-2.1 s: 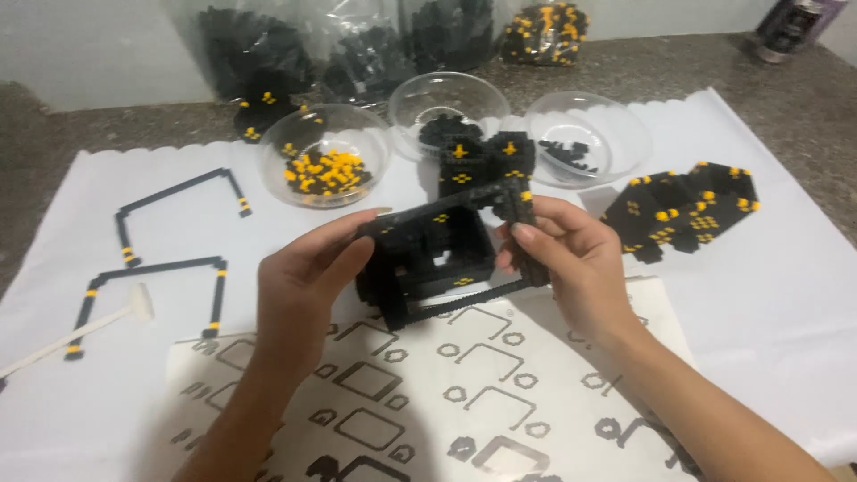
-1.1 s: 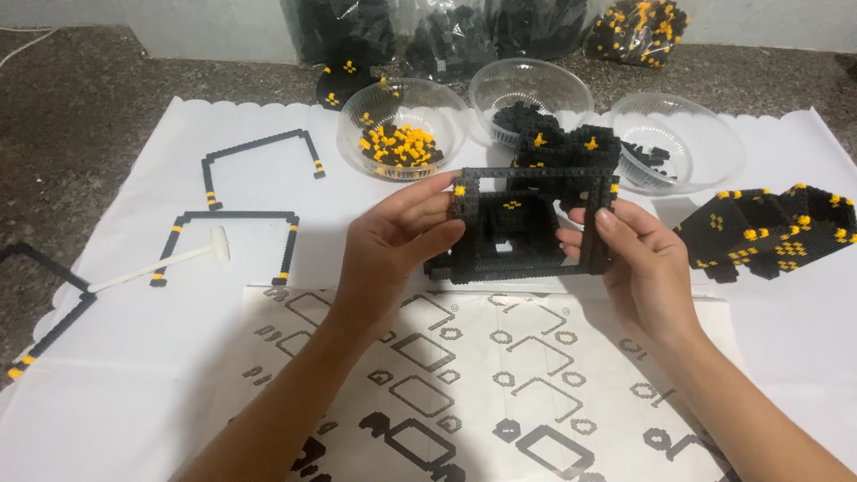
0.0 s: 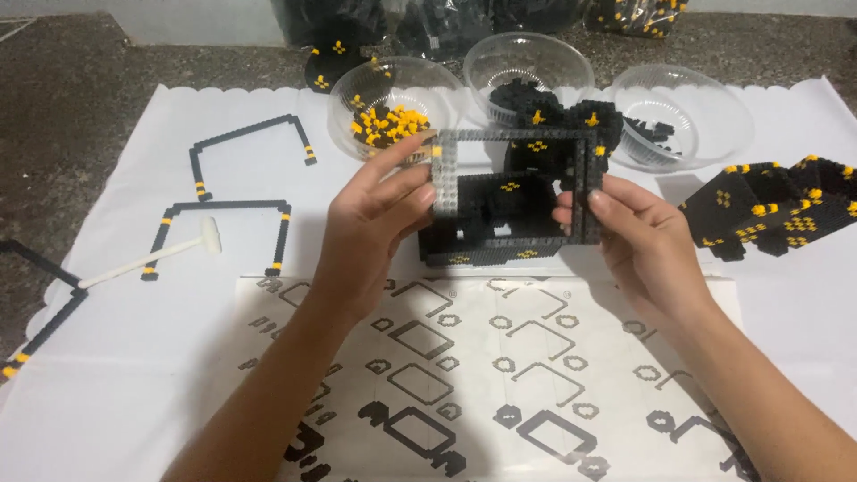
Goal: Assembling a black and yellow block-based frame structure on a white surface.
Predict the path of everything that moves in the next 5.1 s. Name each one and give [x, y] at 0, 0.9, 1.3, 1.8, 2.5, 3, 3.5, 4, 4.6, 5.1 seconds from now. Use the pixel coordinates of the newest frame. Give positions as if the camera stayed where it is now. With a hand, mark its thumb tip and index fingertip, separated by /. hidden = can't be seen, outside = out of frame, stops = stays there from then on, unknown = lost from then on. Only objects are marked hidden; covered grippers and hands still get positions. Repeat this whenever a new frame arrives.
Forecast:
black rectangular block frame: [516, 190] [517, 186] [518, 182] [499, 174] [491, 186] [488, 194] [489, 192] [498, 180] stops
left hand: [431, 190]/[412, 141] [470, 239]/[429, 141] [468, 253]/[422, 125] [453, 239]/[407, 116] [422, 201]/[410, 144] [415, 193]/[409, 156] [413, 189]/[409, 149] [419, 190]/[411, 126] [422, 191]/[412, 129] [428, 194]/[409, 135]
right hand: [591, 198]/[575, 179] [606, 187]/[592, 166] [606, 189]/[595, 156] [558, 246]/[585, 153] [550, 230]/[576, 159] [547, 232]/[566, 162] [545, 236]/[570, 165] [552, 232]/[588, 158] [560, 231]/[599, 167] [556, 233]/[591, 166]

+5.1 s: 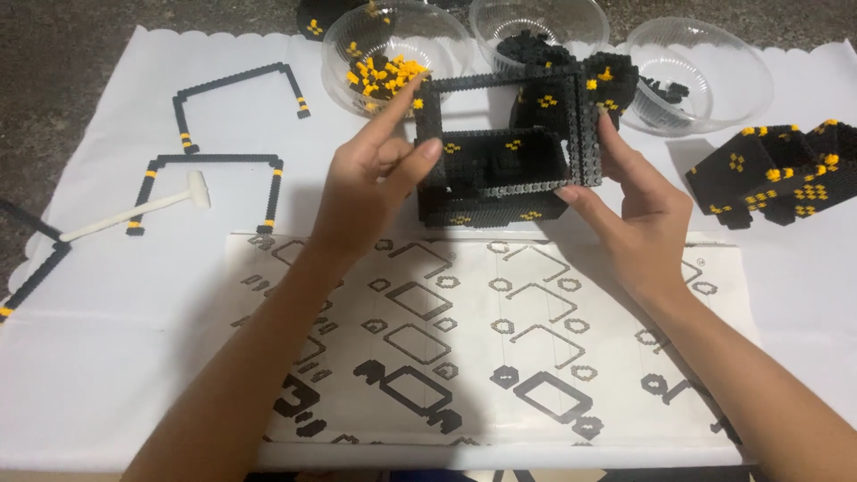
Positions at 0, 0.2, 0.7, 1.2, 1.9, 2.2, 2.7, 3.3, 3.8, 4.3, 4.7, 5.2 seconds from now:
black rectangular block frame: [506, 133] [507, 133] [512, 124] [535, 115] [580, 80] [570, 85] [549, 109] [493, 151] [493, 154] [487, 169] [483, 174] [508, 141]
U-shaped black and yellow block strip: [32, 244] [32, 244] [32, 244] outside [174, 137] [363, 217] [371, 210] stops
left hand: [432, 145]/[411, 80] [442, 161]/[411, 81] [442, 151]/[416, 54] [40, 276]/outside [152, 247]/[160, 211] [352, 270]/[357, 235] [460, 206]/[469, 134] [510, 192]/[510, 188] [501, 195]/[510, 192] [534, 202]/[531, 190] [526, 193]/[529, 206] [465, 168]/[446, 88]
right hand: [565, 193]/[607, 120] [565, 193]/[612, 118] [564, 190]/[569, 156] [588, 172]/[585, 160] [634, 144]/[633, 136] [627, 149]/[625, 143] [606, 172]/[601, 157] [562, 208]/[562, 187] [552, 209]/[561, 177] [572, 205]/[557, 191] [574, 208]/[559, 189] [591, 186]/[581, 162]

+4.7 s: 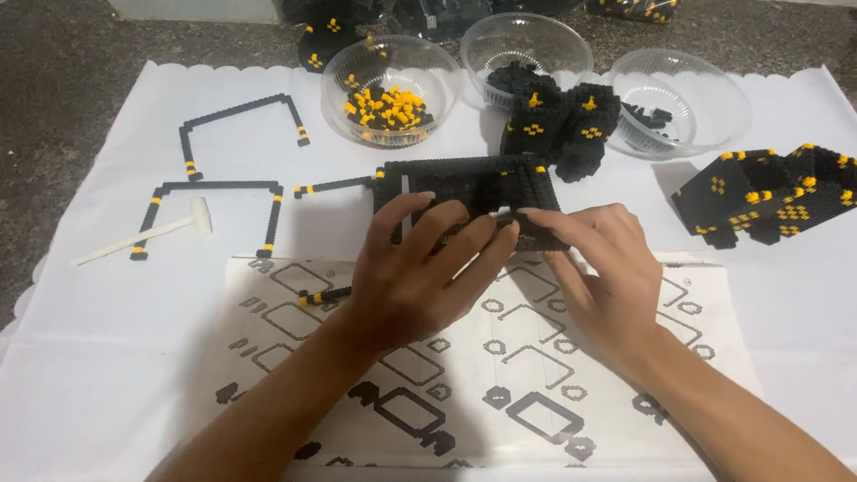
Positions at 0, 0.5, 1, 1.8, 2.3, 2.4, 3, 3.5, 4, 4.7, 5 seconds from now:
black rectangular block frame: [465, 204] [487, 174] [487, 170] [489, 165] [483, 161] [484, 162] [479, 170] [475, 180] [493, 157] [483, 167] [483, 175]
left hand: [502, 223]/[505, 235] [443, 201]/[426, 128] [437, 255]/[401, 112] [433, 229]/[432, 206] [435, 234]/[376, 93] [435, 235]/[378, 90] [375, 168]/[386, 128] [376, 176]/[402, 143] [403, 191]/[392, 135] [403, 194]/[388, 134] [409, 198]/[402, 146]
right hand: [553, 235]/[538, 217] [570, 214]/[558, 191] [567, 210]/[564, 182] [559, 227]/[601, 148] [558, 218]/[588, 147] [554, 223]/[589, 146] [567, 210]/[554, 173] [561, 230]/[562, 186] [581, 197]/[584, 160] [567, 196]/[578, 157] [563, 199]/[573, 159]

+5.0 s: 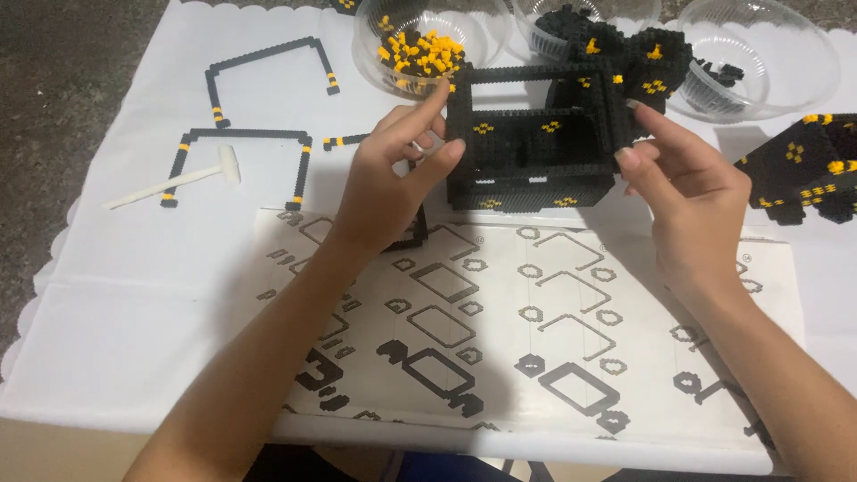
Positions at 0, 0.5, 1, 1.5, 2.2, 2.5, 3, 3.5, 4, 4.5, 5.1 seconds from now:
black rectangular block frame: [538, 123] [540, 121] [586, 76] [606, 66] [561, 92] [544, 109] [521, 90] [387, 11] [205, 183] [153, 289] [158, 288]
U-shaped black and yellow block strip: [403, 191] [403, 191] [402, 189] [390, 151] [399, 143] stops
left hand: [455, 146]/[449, 87] [464, 153]/[448, 80] [406, 268]/[406, 214] [392, 197]/[408, 165] [450, 127]/[457, 85] [449, 154]/[462, 127] [408, 124]/[424, 133] [303, 70]/[337, 70] [94, 210]/[106, 196] [50, 310]/[64, 301] [80, 309]/[68, 292]
right hand: [626, 154]/[641, 109] [631, 152]/[630, 120] [667, 128]/[661, 131] [684, 122]/[672, 114] [656, 142]/[632, 133] [644, 148]/[621, 134] [632, 155]/[629, 124] [557, 215]/[606, 92] [565, 208]/[608, 102] [562, 211]/[621, 89] [561, 217]/[615, 96]

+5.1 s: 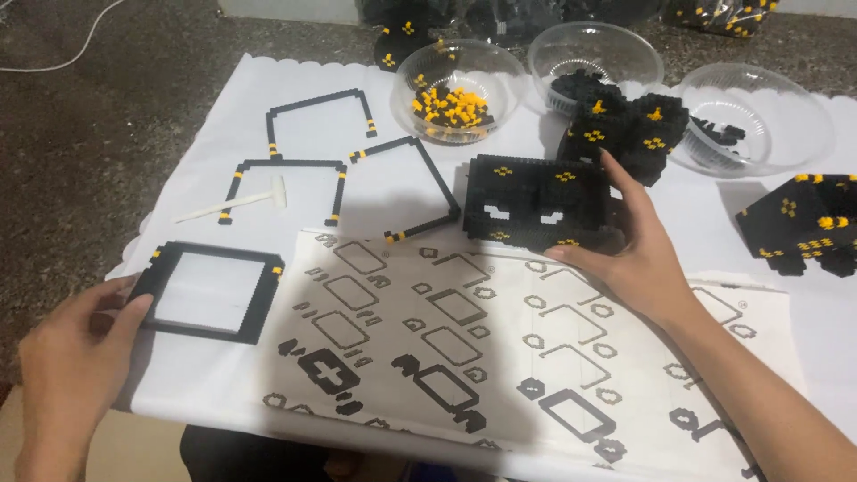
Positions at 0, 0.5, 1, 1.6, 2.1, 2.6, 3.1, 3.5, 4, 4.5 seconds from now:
black block box with yellow flower marks: [538, 205] [537, 204] [538, 204] [539, 205] [546, 203] [551, 198] [573, 176] [570, 180] [586, 174] [591, 172]
small white plastic hammer: [234, 204] [234, 204] [257, 179] [279, 114] [270, 130] stops
left hand: [141, 303]/[133, 288] [228, 223]/[220, 192] [251, 197]/[275, 181] [265, 118]/[298, 100] [363, 136]/[382, 119] [422, 208]/[413, 199] [449, 225]/[449, 199] [427, 186]/[430, 165] [450, 165]/[469, 166] [463, 156]/[490, 145]
right hand: [553, 250]/[603, 151] [553, 254]/[601, 155] [556, 250]/[603, 153] [555, 251]/[603, 153] [561, 248]/[609, 150] [566, 242]/[613, 147] [588, 224]/[636, 140] [582, 227]/[628, 143] [598, 217]/[653, 139] [609, 214]/[665, 138]

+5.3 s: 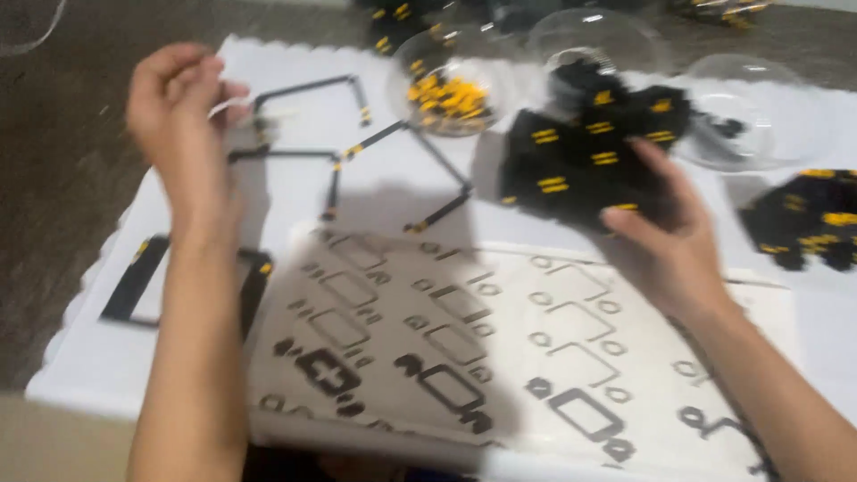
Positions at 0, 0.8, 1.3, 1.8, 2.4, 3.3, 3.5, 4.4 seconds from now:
black rectangular block frame: [188, 285] [188, 285] [188, 285] [188, 285] [188, 285] [188, 285] [188, 290] [401, 158]
black block box with yellow flower marks: [585, 171] [575, 179] [557, 201] [550, 197] [542, 191] [545, 190] stops
left hand: [214, 65]/[196, 51] [225, 96]/[193, 59] [494, 244]/[466, 138] [486, 237]/[479, 154] [477, 240]/[473, 144] [163, 178]/[161, 156] [159, 252]/[172, 220] [350, 121]/[365, 109]
right hand: [608, 215]/[636, 141] [601, 214]/[626, 147] [585, 224]/[601, 164] [576, 226]/[604, 183] [571, 232]/[601, 203] [570, 235]/[602, 160] [570, 233]/[599, 158] [576, 235]/[622, 148]

